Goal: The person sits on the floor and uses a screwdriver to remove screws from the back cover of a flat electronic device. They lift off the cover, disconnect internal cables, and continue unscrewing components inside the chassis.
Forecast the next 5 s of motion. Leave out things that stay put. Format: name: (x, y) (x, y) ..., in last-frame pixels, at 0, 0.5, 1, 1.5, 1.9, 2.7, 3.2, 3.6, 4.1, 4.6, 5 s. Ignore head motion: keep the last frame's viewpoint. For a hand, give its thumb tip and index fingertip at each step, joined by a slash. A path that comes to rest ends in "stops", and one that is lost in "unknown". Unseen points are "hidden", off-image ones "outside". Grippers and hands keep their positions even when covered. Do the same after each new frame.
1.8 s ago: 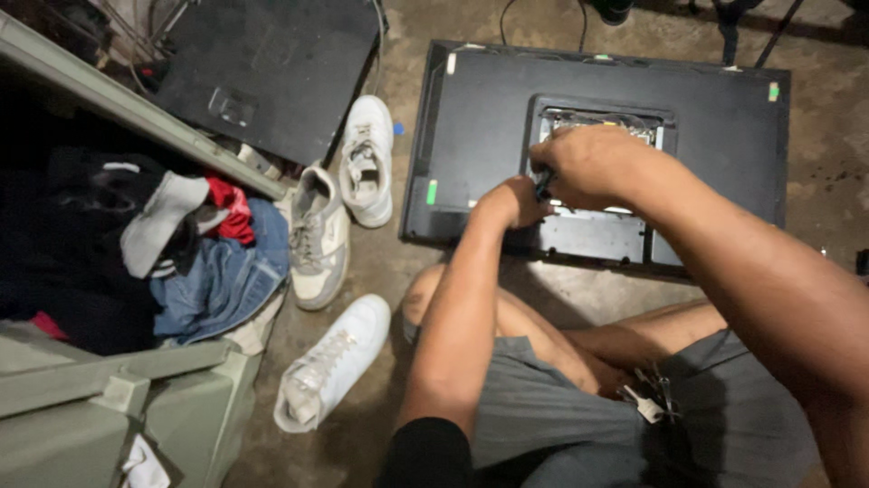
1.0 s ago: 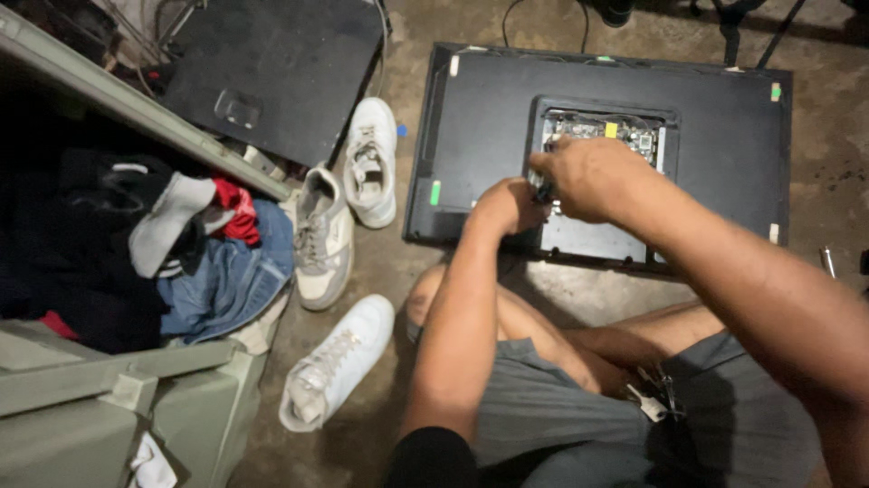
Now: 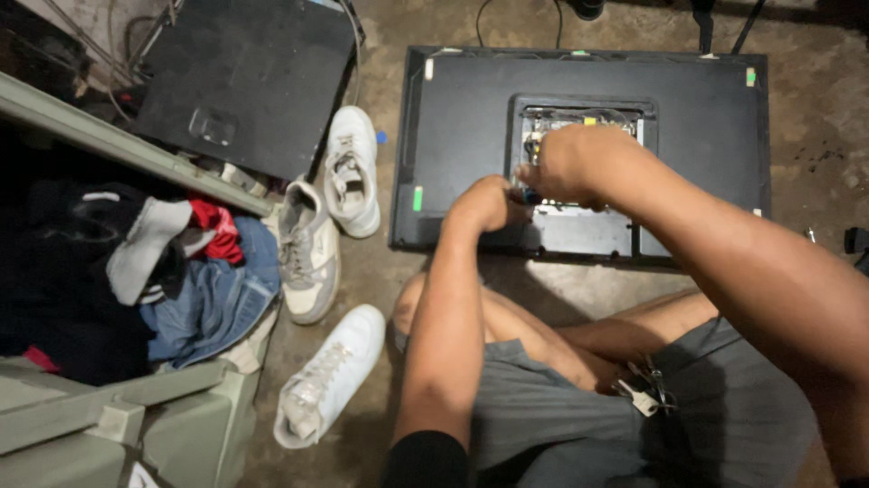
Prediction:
black and blue screwdriver: (527, 194) (524, 193) (535, 198) (758, 227) (734, 231) (705, 217) (718, 240) (701, 213) (714, 232) (726, 220) (735, 217)
left hand: (522, 214)/(516, 211) (515, 200)/(509, 197) (504, 187)/(503, 186) (499, 155)/(498, 139) (488, 147)/(489, 136) (490, 145)/(493, 136) (487, 140)/(492, 135) (489, 140)/(494, 135) (579, 190)/(573, 185) (673, 230)/(674, 224) (656, 247)/(660, 231)
right hand: (517, 178)/(562, 188) (540, 200)/(529, 187) (552, 200)/(541, 184) (775, 244)/(781, 209) (753, 252)/(754, 219) (705, 213)/(723, 205) (730, 256)/(730, 240) (708, 192)/(727, 206) (717, 231)/(734, 226) (708, 226)/(734, 204) (744, 198)/(794, 195)

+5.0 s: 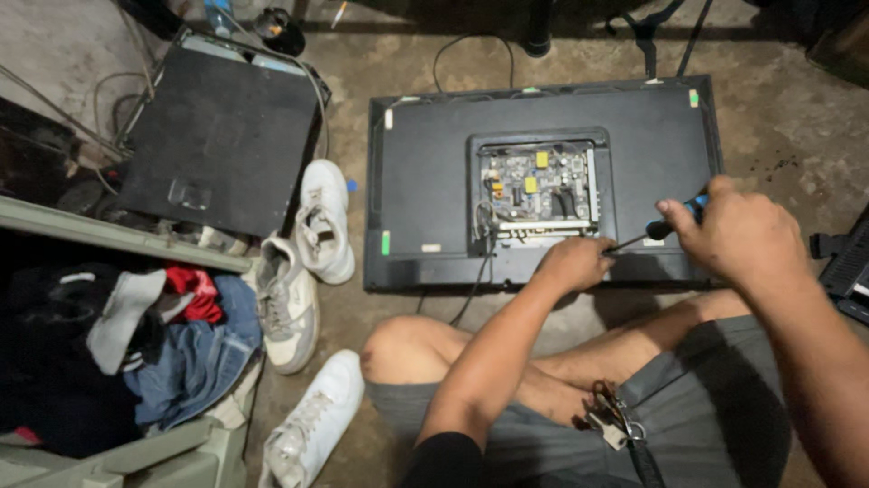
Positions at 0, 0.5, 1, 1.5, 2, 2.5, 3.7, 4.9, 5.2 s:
black and blue screwdriver: (659, 229) (635, 245) (627, 243) (662, 234) (643, 247) (652, 241) (653, 240) (652, 244) (637, 246)
left hand: (611, 261)/(613, 245) (611, 261)/(612, 256) (615, 260)/(606, 257) (593, 228)/(590, 224) (593, 233)/(589, 229) (599, 243)/(596, 238) (604, 271)/(601, 241) (599, 290)/(595, 246) (602, 284)/(597, 245)
right hand: (660, 211)/(705, 202) (631, 262)/(642, 240) (640, 254)/(634, 226) (672, 241)/(672, 217) (650, 257)/(645, 231) (652, 233)/(699, 240) (649, 231)/(693, 244) (652, 236)/(690, 226) (631, 227)/(656, 226)

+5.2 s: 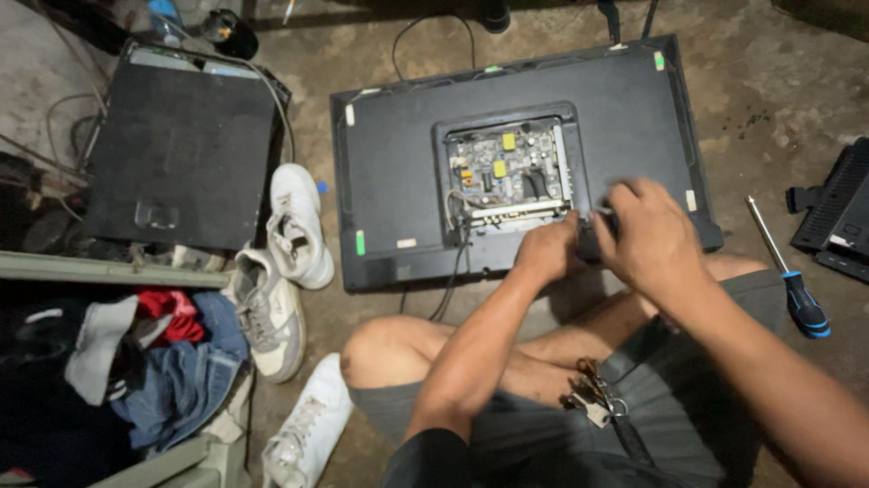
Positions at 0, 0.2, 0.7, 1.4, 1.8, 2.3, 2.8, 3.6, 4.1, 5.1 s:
black and blue screwdriver: (603, 225) (622, 198) (610, 219) (631, 199) (604, 199) (680, 195) (804, 179) (751, 193) (735, 178) (740, 168)
left hand: (578, 261)/(571, 221) (579, 264)/(568, 224) (575, 256)/(568, 224) (581, 259)/(573, 220) (585, 250)/(578, 230) (593, 258)/(578, 203) (552, 197)/(554, 183) (500, 176)/(505, 167) (586, 231)/(596, 234) (743, 232)/(738, 235)
right hand: (595, 206)/(621, 202) (628, 148)/(627, 168) (599, 193)/(604, 204) (623, 183)/(629, 189) (585, 182)/(595, 192) (734, 165)/(726, 175) outside/(855, 173) (842, 194)/(790, 196) (792, 177)/(762, 173) (771, 179)/(737, 187)

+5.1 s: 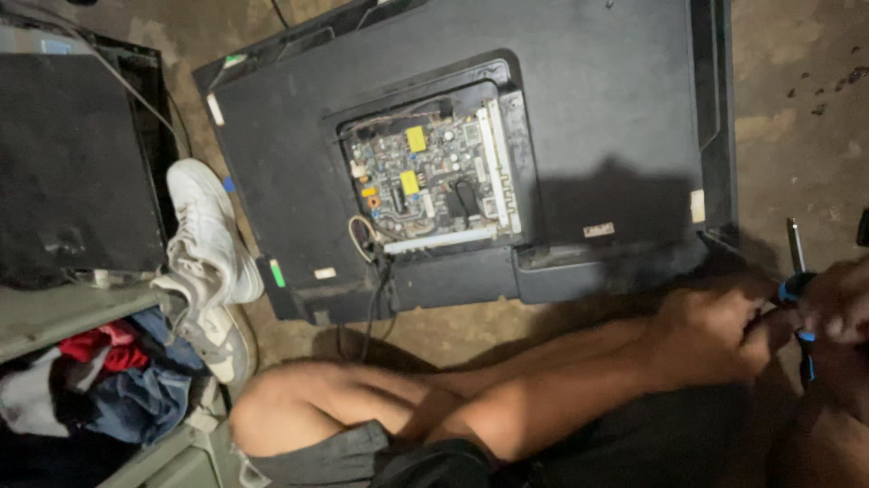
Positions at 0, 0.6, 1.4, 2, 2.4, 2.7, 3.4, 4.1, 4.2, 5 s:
black and blue screwdriver: (794, 289) (613, 366) (543, 345) (537, 327) (544, 325) (537, 328) (545, 325) (540, 352) (542, 345) (552, 381)
left hand: (777, 321)/(770, 312) (609, 336)/(604, 320) (546, 281)/(532, 247) (550, 273)/(545, 255) (541, 273)/(549, 250) (549, 272)/(548, 252) (552, 277)/(553, 255) (556, 287)/(557, 276) (557, 296)/(560, 271) (560, 289)/(559, 267)
right hand: (835, 353)/(777, 312) outside/(674, 444) (563, 395)/(547, 351) (574, 338)/(558, 312) (585, 338)/(581, 312) (556, 348)/(544, 322) (540, 356)/(576, 302) (573, 417)/(562, 319) (594, 399)/(575, 331) (534, 412)/(552, 313)

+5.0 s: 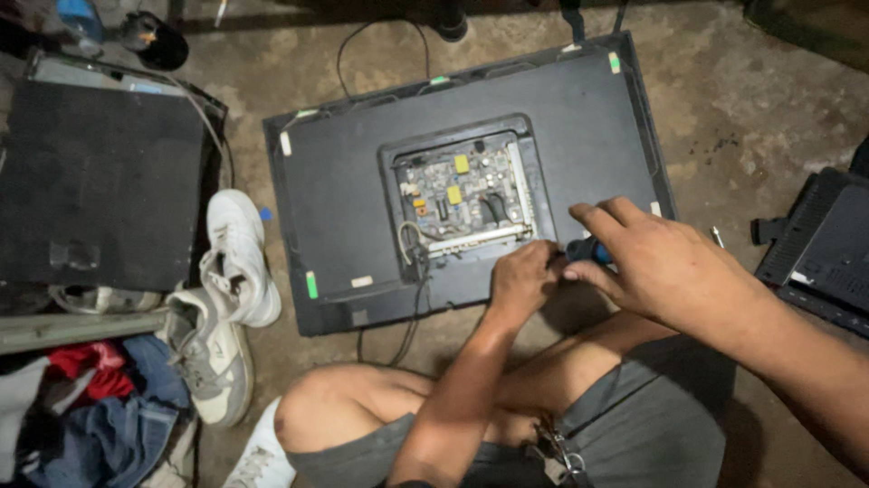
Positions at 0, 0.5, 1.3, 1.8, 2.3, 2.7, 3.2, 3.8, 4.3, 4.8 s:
black and blue screwdriver: (580, 251) (574, 242) (590, 241) (650, 239) (722, 253) (697, 251) (688, 224) (693, 226) (701, 230) (662, 214)
left hand: (560, 261)/(557, 245) (557, 265)/(562, 236) (514, 216)/(527, 218) (525, 219)/(534, 223) (558, 234)/(569, 246) (558, 238)/(570, 249) (556, 239)/(569, 241) (553, 233)/(568, 240) (554, 231)/(569, 238) (602, 380)/(613, 392)
right hand: (571, 275)/(573, 205) (575, 270)/(574, 207) (599, 262)/(606, 219) (702, 281)/(688, 244) (800, 279)/(798, 264) (776, 263)/(775, 244) (732, 241)/(731, 220) (739, 239)/(741, 225) (748, 239)/(757, 226) (717, 247)/(687, 212)

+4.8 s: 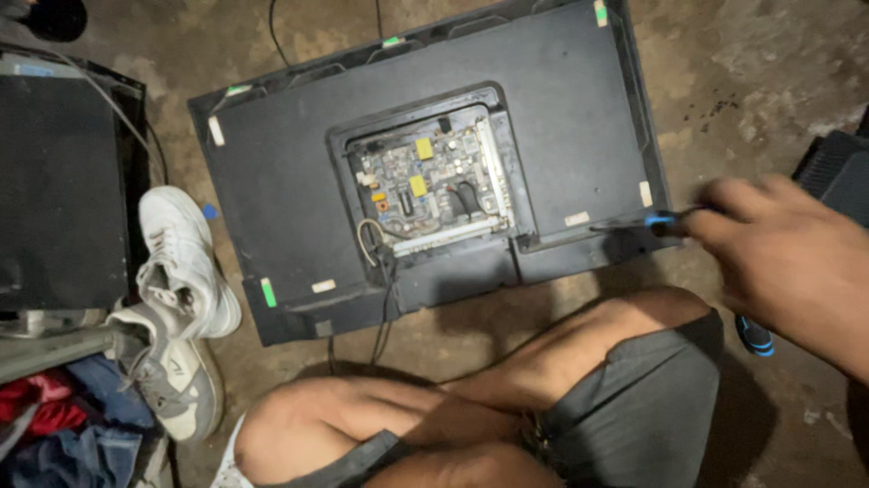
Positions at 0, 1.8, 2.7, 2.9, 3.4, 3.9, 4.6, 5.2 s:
black and blue screwdriver: (660, 221) (641, 214) (626, 256) (641, 263) (645, 259) (653, 255) (664, 250) (685, 257)
right hand: (725, 264)/(691, 220) (656, 182)/(666, 181) (621, 262)/(644, 218) (648, 281)/(641, 246) (631, 271)/(657, 225) (648, 286)/(626, 248) (665, 270)/(665, 218) (663, 279)/(697, 221)

